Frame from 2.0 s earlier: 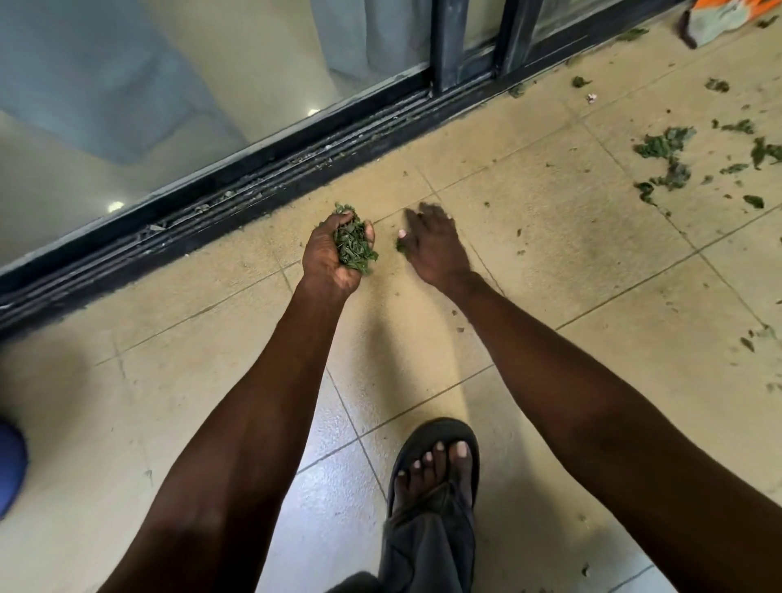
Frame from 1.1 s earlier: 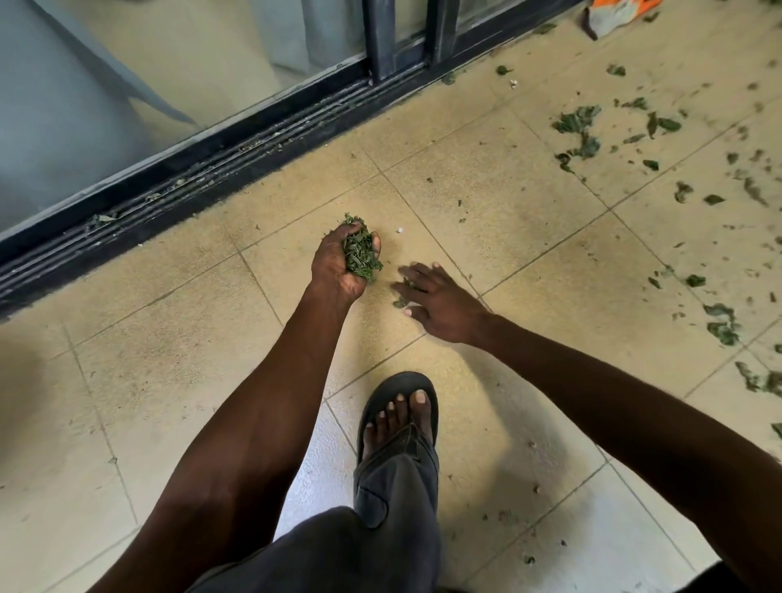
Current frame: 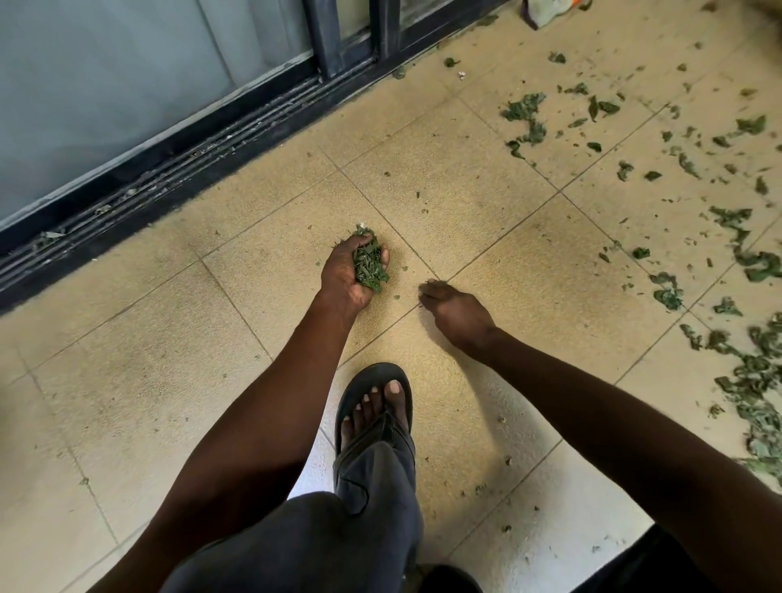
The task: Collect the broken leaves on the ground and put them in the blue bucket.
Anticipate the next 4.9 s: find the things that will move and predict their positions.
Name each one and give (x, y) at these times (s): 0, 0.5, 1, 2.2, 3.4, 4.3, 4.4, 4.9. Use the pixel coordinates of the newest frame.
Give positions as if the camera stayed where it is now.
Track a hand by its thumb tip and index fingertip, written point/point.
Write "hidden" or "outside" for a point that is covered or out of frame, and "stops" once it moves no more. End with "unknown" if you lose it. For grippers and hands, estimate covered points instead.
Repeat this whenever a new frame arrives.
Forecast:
bunch of broken green leaves: (369, 263) (347, 251) outside outside hidden hidden hidden hidden
left hand: (375, 239)/(371, 240) (350, 225)/(346, 226) outside outside (392, 217)/(395, 217) (365, 236)/(370, 240) (373, 240)/(378, 246) (409, 243)/(416, 251)
right hand: (441, 305)/(423, 290) (390, 254)/(390, 241) outside outside (447, 314)/(457, 288) (423, 311)/(415, 299) (440, 316)/(424, 303) (468, 264)/(458, 261)

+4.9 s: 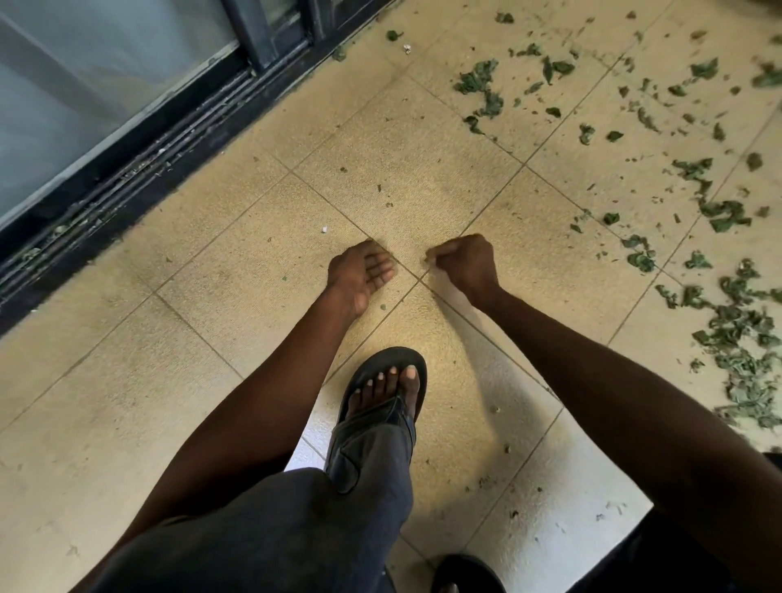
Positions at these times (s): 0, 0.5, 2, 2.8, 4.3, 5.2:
handful of green leaf scraps: hidden hidden (346, 250) (310, 249) (380, 260) hidden
left hand: (377, 244)/(386, 251) (349, 224)/(353, 216) (344, 229)/(357, 234) (307, 238)/(311, 236) (381, 248)/(389, 250) (671, 93)/(709, 84)
right hand: (441, 257)/(431, 255) (376, 213)/(360, 206) (373, 225)/(368, 221) (369, 260)/(365, 247) (447, 281)/(438, 276) (761, 104)/(728, 84)

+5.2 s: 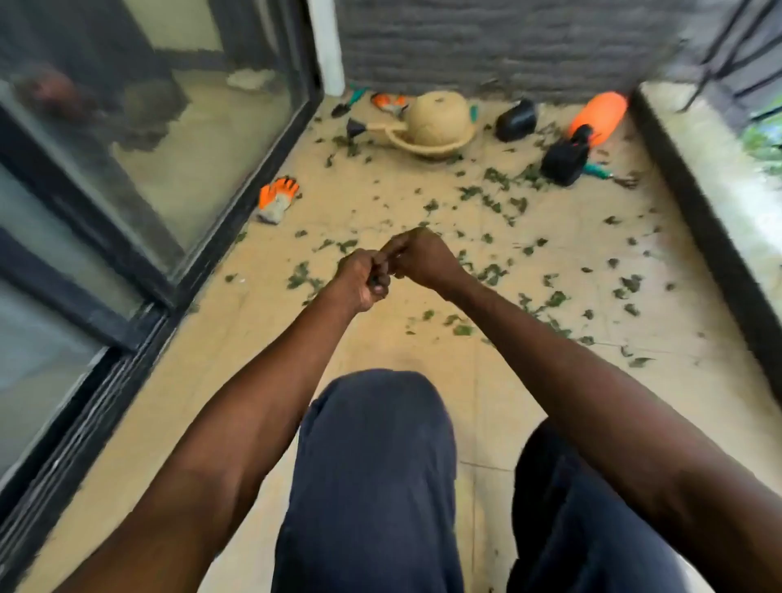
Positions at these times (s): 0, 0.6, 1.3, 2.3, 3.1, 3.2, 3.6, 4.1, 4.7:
handful of green leaf scraps: hidden hidden hidden (636, 387) (574, 333) (566, 331) (547, 363) (564, 360) (566, 355)
left hand: (376, 267)/(381, 264) (576, 290)/(573, 290) (627, 368)/(634, 365) (650, 371)/(658, 379) (579, 318)/(589, 323) (570, 315)/(579, 320) (551, 348)/(560, 357) (567, 352)/(579, 352) (566, 349)/(579, 346)
right hand: (401, 267)/(381, 267) (636, 299)/(627, 303) (596, 420)/(627, 392) (771, 435)/(778, 436) (559, 391)/(596, 365) (562, 400)/(569, 365) (620, 387)/(611, 379) (579, 349)/(574, 342) (606, 381)/(600, 366)

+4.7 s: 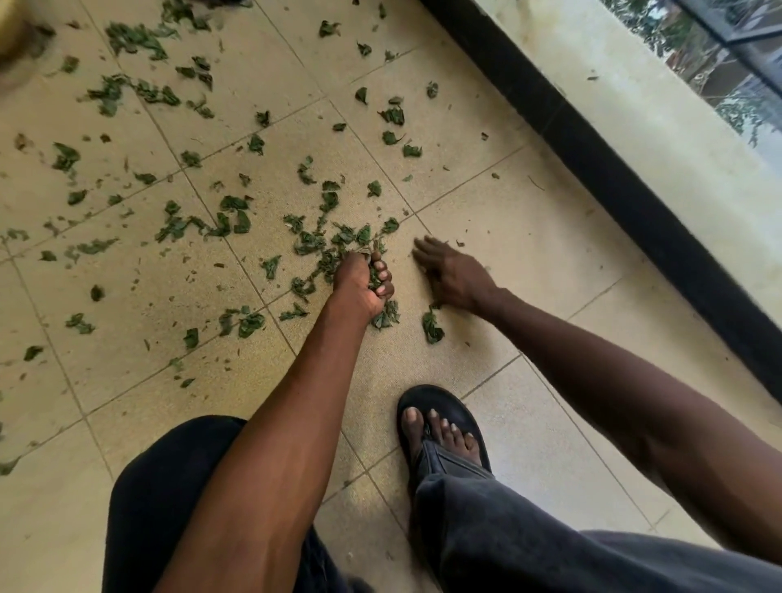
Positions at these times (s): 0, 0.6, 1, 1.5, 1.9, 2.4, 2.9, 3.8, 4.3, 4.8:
handful of green leaf scraps: (374, 276) (375, 286) (357, 288) (345, 292) (355, 315) (338, 306) (283, 304) (336, 313) (339, 308) (333, 294)
left hand: (370, 268)/(379, 259) (373, 274)/(381, 267) (354, 281)/(361, 272) (339, 283)/(350, 275) (350, 309)/(364, 300) (330, 269)/(364, 281) (273, 286)/(275, 294) (322, 273)/(343, 288) (344, 290)/(347, 284) (334, 287)/(337, 279)
right hand: (429, 269)/(415, 252) (416, 285)/(422, 255) (431, 354)/(455, 300) (393, 304)/(399, 248) (428, 303)/(415, 292) (345, 307)/(331, 310) (353, 261)/(369, 200) (355, 267)/(346, 268) (342, 300)/(337, 298) (368, 289)/(380, 251)

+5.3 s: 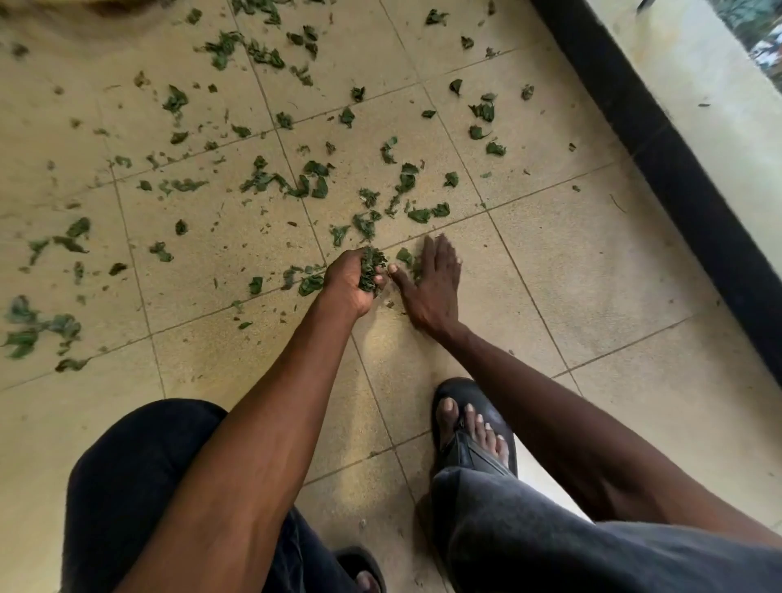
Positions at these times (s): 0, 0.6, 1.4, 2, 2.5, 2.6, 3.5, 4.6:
handful of green leaf scraps: (370, 269) (365, 269) (414, 286) (390, 270) (339, 241) (326, 243) (328, 255) (385, 277)
left hand: (373, 259)/(374, 254) (366, 262)/(368, 256) (417, 279)/(426, 274) (403, 234)/(411, 240) (341, 218)/(338, 222) (328, 219)/(325, 223) (334, 231)/(328, 236) (390, 230)/(402, 249)
right hand: (396, 265)/(431, 235) (415, 331)/(397, 314) (480, 253)/(472, 242) (404, 249)/(394, 248) (406, 181)/(439, 166) (377, 200)/(396, 177) (368, 225)/(368, 218) (401, 263)/(379, 251)

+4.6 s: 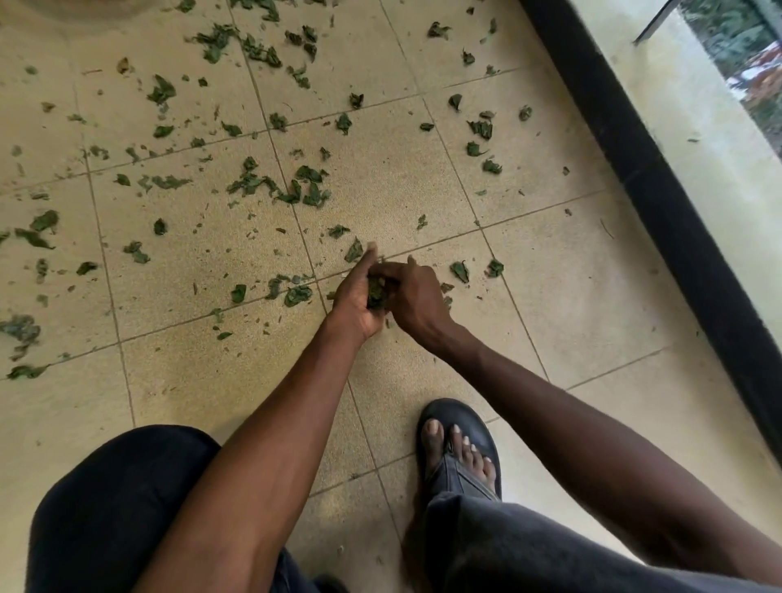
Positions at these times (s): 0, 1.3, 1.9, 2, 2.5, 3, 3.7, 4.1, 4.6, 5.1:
handful of green leaf scraps: (376, 292) (303, 277) (297, 284) (301, 283) (297, 289) (306, 293) (356, 303) (363, 296) (337, 287) (267, 285)
left hand: (384, 245)/(396, 265) (308, 250)/(301, 255) (303, 258)/(296, 262) (307, 258)/(301, 262) (305, 261)/(299, 268) (312, 266)/(306, 274) (366, 283)/(360, 283) (370, 256)/(382, 275) (346, 268)/(340, 270) (270, 262)/(263, 266)
right hand: (395, 280)/(372, 266) (353, 235)/(371, 203) (368, 291)/(360, 279) (378, 292)/(388, 259) (334, 288)/(357, 239) (360, 304)/(349, 272) (444, 275)/(429, 263) (376, 286)/(364, 272) (432, 286)/(467, 277) (368, 309)/(413, 294)

